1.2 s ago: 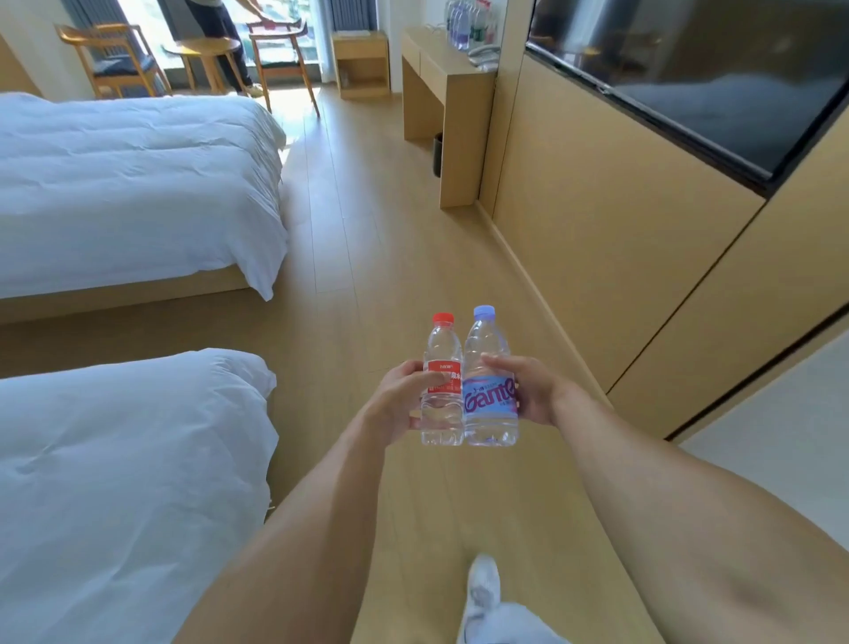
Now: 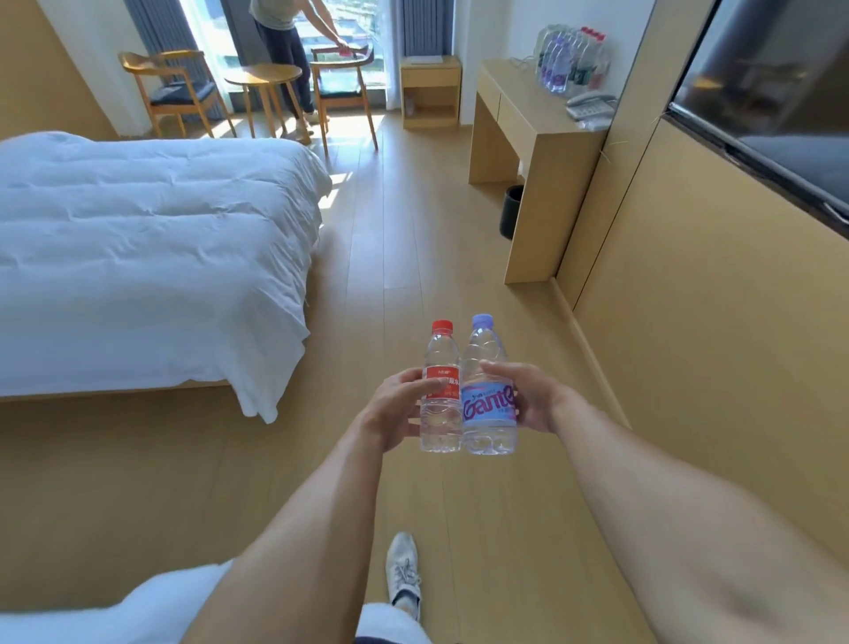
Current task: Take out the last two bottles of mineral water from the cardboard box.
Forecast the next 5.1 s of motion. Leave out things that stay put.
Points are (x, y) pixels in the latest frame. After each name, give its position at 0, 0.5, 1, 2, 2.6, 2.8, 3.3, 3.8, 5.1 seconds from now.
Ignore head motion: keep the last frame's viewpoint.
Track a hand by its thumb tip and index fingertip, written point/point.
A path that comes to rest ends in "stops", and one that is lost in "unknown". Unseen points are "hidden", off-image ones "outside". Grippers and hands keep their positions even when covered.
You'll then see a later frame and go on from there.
small red-capped water bottle with red label: (442, 388) (425, 259) (430, 194) (439, 108) (463, 84) (480, 71) (525, 65) (533, 67) (532, 73)
Ganten water bottle with purple cap and label: (488, 388) (458, 261) (456, 197) (457, 115) (478, 89) (494, 76) (536, 70) (544, 71) (550, 68)
left hand: (448, 387)/(446, 381) (427, 254)/(430, 256) (432, 189)/(433, 192) (441, 104)/(444, 109) (466, 80)/(468, 85) (482, 68)/(484, 73) (524, 61)/(529, 67) (527, 68)/(539, 68) (522, 63)/(533, 63)
right hand: (475, 370)/(477, 380) (449, 243)/(453, 259) (449, 181)/(450, 198) (454, 103)/(453, 119) (477, 77)/(474, 91) (494, 66)/(491, 78) (534, 62)/(539, 73) (538, 74)/(552, 73) (547, 74)/(561, 65)

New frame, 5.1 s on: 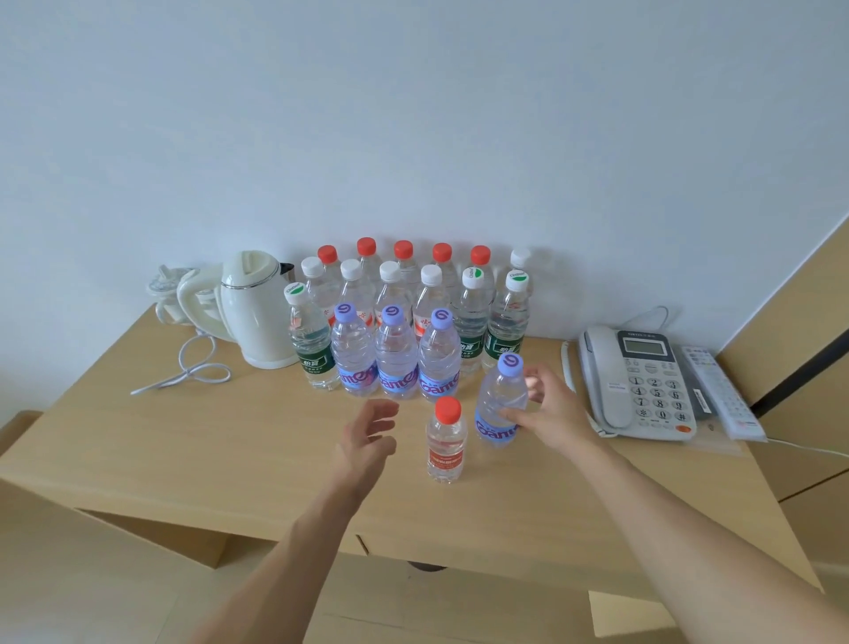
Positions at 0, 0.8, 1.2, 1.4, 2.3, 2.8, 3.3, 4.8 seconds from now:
small red-capped water bottle with red label: (447, 442) (447, 442) (447, 442) (447, 442) (485, 433) (527, 369) stops
Ganten water bottle with purple cap and label: (501, 401) (482, 360) stops
left hand: (388, 451)/(400, 413) (373, 447)/(383, 414) (405, 413)/(406, 393) (405, 412)/(410, 384) (392, 426)/(398, 396) (386, 427)/(392, 399) (377, 427)/(382, 398) (373, 371)/(373, 355)
right hand: (497, 413)/(515, 375) (479, 368)/(494, 341) (480, 369)/(495, 340) (480, 371)/(499, 342) (477, 442)/(489, 409) (517, 366)/(534, 348) (515, 366)/(528, 342) (529, 354)/(534, 332)

